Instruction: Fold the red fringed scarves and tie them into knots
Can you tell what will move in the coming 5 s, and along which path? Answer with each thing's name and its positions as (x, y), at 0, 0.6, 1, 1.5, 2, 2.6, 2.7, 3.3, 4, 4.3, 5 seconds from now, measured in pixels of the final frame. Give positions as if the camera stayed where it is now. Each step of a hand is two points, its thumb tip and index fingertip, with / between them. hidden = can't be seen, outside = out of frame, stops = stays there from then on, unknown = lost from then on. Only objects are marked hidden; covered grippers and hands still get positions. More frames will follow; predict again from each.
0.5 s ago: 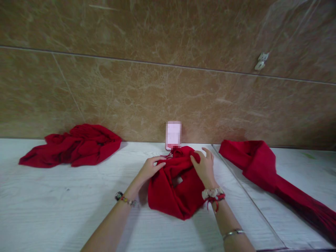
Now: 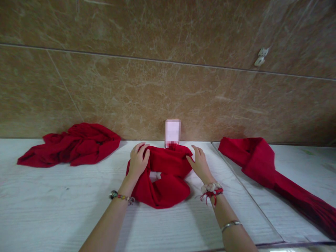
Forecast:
red fringed scarf: (165, 178) (166, 179) (164, 177) (162, 174) (155, 157) (149, 153) (149, 153) (146, 154) (147, 155) (146, 155) (155, 155)
left hand: (143, 150)/(146, 146) (155, 163)/(154, 145) (147, 159)/(147, 146) (157, 163)/(156, 163) (141, 161)/(151, 144) (168, 159)/(167, 158) (168, 160)/(165, 158) (164, 159)/(160, 153) (169, 161)/(166, 153) (164, 159)/(160, 152) (143, 151)/(141, 147)
right hand: (188, 156)/(188, 148) (190, 152)/(190, 158) (192, 153)/(192, 155) (196, 153)/(198, 147) (193, 152)/(190, 152) (179, 161)/(177, 161) (179, 160)/(176, 161) (179, 164)/(175, 166) (177, 162)/(175, 164) (181, 158)/(179, 160) (208, 148)/(206, 150)

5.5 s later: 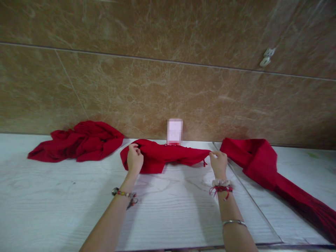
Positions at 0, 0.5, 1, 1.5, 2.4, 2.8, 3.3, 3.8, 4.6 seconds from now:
red fringed scarf: (160, 154) (162, 159) (164, 156) (165, 159) (164, 158) (178, 150) (171, 164) stops
left hand: (137, 151)/(137, 147) (143, 150)/(147, 145) (148, 148)/(151, 145) (156, 151)/(155, 145) (156, 151)/(151, 141) (152, 127)/(143, 115) (157, 141)/(153, 133) (163, 165)/(160, 150) (161, 166)/(160, 151)
right hand: (211, 151)/(208, 154) (187, 163)/(187, 159) (203, 149)/(202, 152) (202, 151)/(202, 154) (196, 165)/(194, 162) (224, 138)/(222, 140) (198, 146)/(197, 146) (191, 172)/(186, 169) (190, 181)/(192, 184)

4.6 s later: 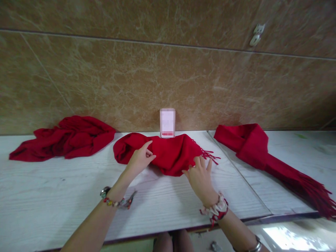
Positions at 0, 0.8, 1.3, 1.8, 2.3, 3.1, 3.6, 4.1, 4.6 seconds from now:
red fringed scarf: (164, 154) (162, 150) (159, 151) (158, 151) (158, 145) (156, 154) (155, 154) (174, 161) (174, 166)
left hand: (154, 156)/(153, 142) (126, 135)/(119, 126) (132, 139)/(128, 132) (144, 149)/(151, 138) (127, 135)/(126, 126) (142, 149)/(143, 132) (134, 141)/(137, 131) (104, 142)/(105, 132) (152, 158)/(160, 147)
right hand: (185, 168)/(187, 171) (229, 146)/(229, 149) (198, 138)/(196, 135) (183, 153)/(180, 152) (200, 139)/(196, 142) (187, 150)/(184, 149) (193, 144)/(189, 146) (209, 141)/(206, 140) (200, 146)/(198, 145)

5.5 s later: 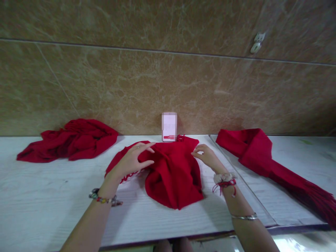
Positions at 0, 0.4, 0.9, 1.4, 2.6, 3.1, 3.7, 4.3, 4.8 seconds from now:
red fringed scarf: (169, 169) (169, 169) (167, 170) (166, 169) (165, 162) (165, 162) (165, 156) (166, 159) (165, 163)
left hand: (150, 159)/(156, 143) (156, 163)/(165, 153) (155, 158)/(157, 146) (151, 155)/(153, 140) (154, 163)/(155, 144) (155, 161)/(157, 146) (139, 145)/(139, 133) (147, 152)/(150, 140) (154, 161)/(161, 148)
right hand: (190, 153)/(191, 154) (187, 161)/(185, 159) (186, 162)/(184, 157) (194, 153)/(192, 155) (185, 161)/(182, 158) (191, 153)/(189, 156) (200, 145)/(198, 148) (197, 147)/(192, 145) (185, 178)/(183, 171)

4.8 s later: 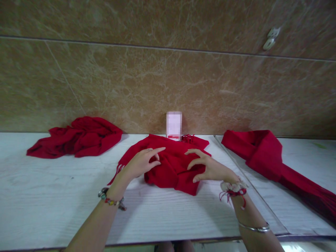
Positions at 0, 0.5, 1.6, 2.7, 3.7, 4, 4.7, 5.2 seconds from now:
red fringed scarf: (169, 164) (171, 157) (172, 155) (169, 159) (170, 163) (168, 155) (169, 160) (168, 161)
left hand: (158, 161)/(165, 148) (164, 160)/(169, 146) (131, 138)/(130, 131) (140, 141)/(140, 133) (162, 160)/(169, 151) (137, 140)/(136, 132) (160, 165)/(167, 151) (161, 161)/(169, 147)
right hand: (190, 180)/(188, 172) (191, 151)/(192, 154) (214, 142)/(212, 144) (202, 147)/(199, 150) (188, 158)/(186, 161) (211, 142)/(207, 144) (184, 164)/(182, 162) (186, 157)/(183, 161)

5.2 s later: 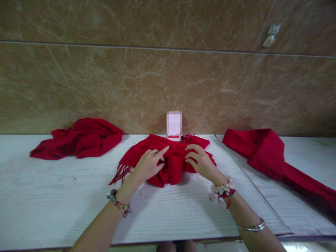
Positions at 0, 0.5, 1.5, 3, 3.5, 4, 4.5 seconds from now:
red fringed scarf: (169, 161) (167, 159) (170, 156) (167, 161) (171, 152) (170, 159) (167, 155)
left hand: (162, 161)/(170, 147) (141, 150)/(144, 139) (136, 144)/(136, 133) (159, 159)/(165, 142) (134, 137)/(128, 126) (156, 164)/(163, 143) (155, 154)/(161, 140)
right hand: (186, 157)/(184, 161) (202, 151)/(197, 152) (208, 145)/(204, 147) (182, 179)/(181, 175) (213, 145)/(209, 145) (199, 155)/(189, 154) (188, 156)/(185, 159)

